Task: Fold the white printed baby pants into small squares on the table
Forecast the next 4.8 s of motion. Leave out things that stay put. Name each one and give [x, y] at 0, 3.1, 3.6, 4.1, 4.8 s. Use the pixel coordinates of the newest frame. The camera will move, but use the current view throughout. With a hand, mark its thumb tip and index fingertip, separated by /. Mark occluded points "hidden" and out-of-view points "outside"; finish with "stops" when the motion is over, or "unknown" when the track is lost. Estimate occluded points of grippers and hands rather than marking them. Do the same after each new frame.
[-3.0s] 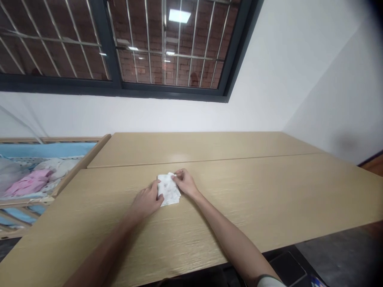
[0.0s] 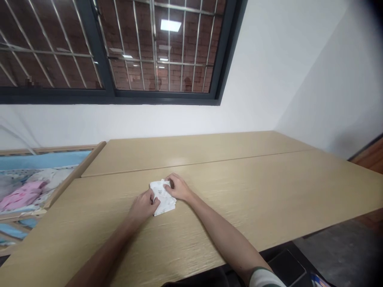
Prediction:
white printed baby pants: [163, 197] [160, 210] [158, 204] [158, 208] [144, 219]
left hand: [154, 198]/[152, 201] [140, 175]/[139, 179] [190, 209]/[183, 212] [207, 242]/[205, 247] [151, 254]/[149, 279]

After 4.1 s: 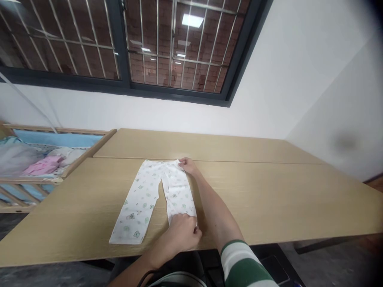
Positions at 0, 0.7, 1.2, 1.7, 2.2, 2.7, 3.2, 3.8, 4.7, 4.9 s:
white printed baby pants: [156, 194] [143, 199] [137, 203] [140, 193] [139, 200] [141, 204] [152, 202] [153, 208] [159, 188] [154, 182]
left hand: [195, 229]/[193, 233] [145, 224]/[141, 244] [113, 231]/[110, 247] [127, 249]/[126, 229] [130, 258]/[131, 235] [134, 256]/[137, 237] [143, 249]/[147, 235] [135, 252]/[143, 249] [154, 185]/[153, 179] [159, 214]/[153, 204]
right hand: [179, 164]/[180, 162] [157, 155]/[158, 152] [144, 162]/[143, 159] [106, 214]/[103, 195] [123, 207]/[119, 192] [145, 166]/[145, 158] [150, 175]/[146, 167] [165, 244]/[157, 243] [159, 168]/[159, 164] [140, 194]/[133, 183]

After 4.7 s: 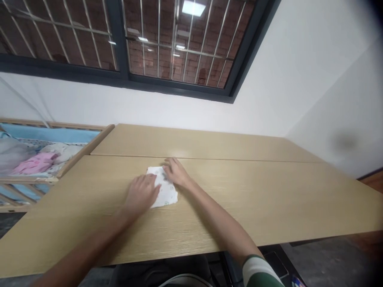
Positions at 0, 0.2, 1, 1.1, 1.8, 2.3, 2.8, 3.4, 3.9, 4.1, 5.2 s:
white printed baby pants: [163, 188] [158, 182] [159, 189] [158, 189] [160, 178] [160, 174] [159, 174] [157, 172] [157, 174] [158, 174] [164, 172]
left hand: [157, 185]/[156, 179] [163, 216]/[156, 205] [160, 219]/[157, 203] [155, 216]/[156, 204] [151, 184]/[148, 190] [155, 178]/[153, 176] [150, 177]/[149, 164] [158, 182]/[159, 169] [160, 184]/[151, 168] [162, 184]/[150, 168] [160, 170]/[160, 173]
right hand: [162, 167]/[162, 162] [143, 196]/[136, 184] [153, 174]/[150, 164] [154, 173]/[152, 162] [170, 195]/[164, 185] [169, 171]/[169, 171] [169, 171]/[173, 163] [159, 177]/[157, 166] [159, 177]/[160, 165] [160, 182]/[161, 167] [168, 168]/[177, 157]

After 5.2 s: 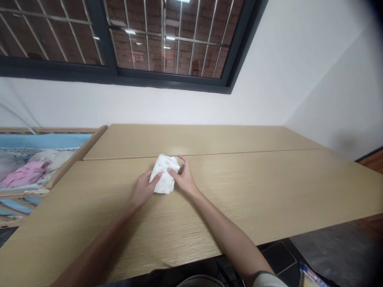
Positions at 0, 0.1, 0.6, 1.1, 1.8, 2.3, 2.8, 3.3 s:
left hand: [161, 172]/[161, 175] [162, 175]/[160, 174] [159, 183]/[158, 178] [160, 184]/[159, 179] [160, 184]/[159, 179] [169, 190]/[170, 187] [176, 201]/[171, 190] [161, 180]/[157, 187]
right hand: [169, 169]/[178, 156] [169, 168]/[177, 158] [173, 170]/[172, 163] [172, 171]/[171, 163] [171, 172]/[171, 164] [168, 175]/[165, 161] [163, 176]/[157, 168] [174, 165]/[173, 157]

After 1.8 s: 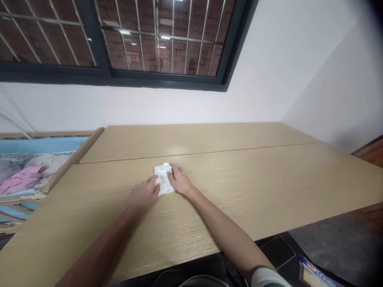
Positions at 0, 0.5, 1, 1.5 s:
left hand: [158, 184]/[157, 180] [167, 190]/[168, 187] [174, 200]/[169, 189] [159, 180]/[154, 187]
right hand: [169, 171]/[168, 163] [165, 174]/[162, 161] [160, 176]/[155, 168] [171, 165]/[170, 157]

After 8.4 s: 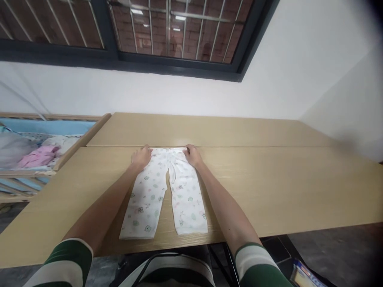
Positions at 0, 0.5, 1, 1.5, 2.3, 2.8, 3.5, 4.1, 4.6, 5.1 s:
white printed baby pants: [163, 188] [164, 184] [163, 183] [159, 185] [147, 190] [151, 186] [166, 184] [168, 182] stops
left hand: [151, 149]/[148, 149] [158, 149]/[157, 145] [211, 223]/[203, 221] [184, 218]/[182, 235] [131, 229]/[129, 224] unknown
right hand: [185, 150]/[183, 149] [186, 148]/[185, 147] [185, 149]/[186, 146] [175, 141]/[177, 135] [132, 159]/[132, 150] [134, 215]/[123, 199] [160, 147]/[158, 142] [166, 143]/[165, 140] [170, 142]/[174, 145] [175, 140]/[178, 136]

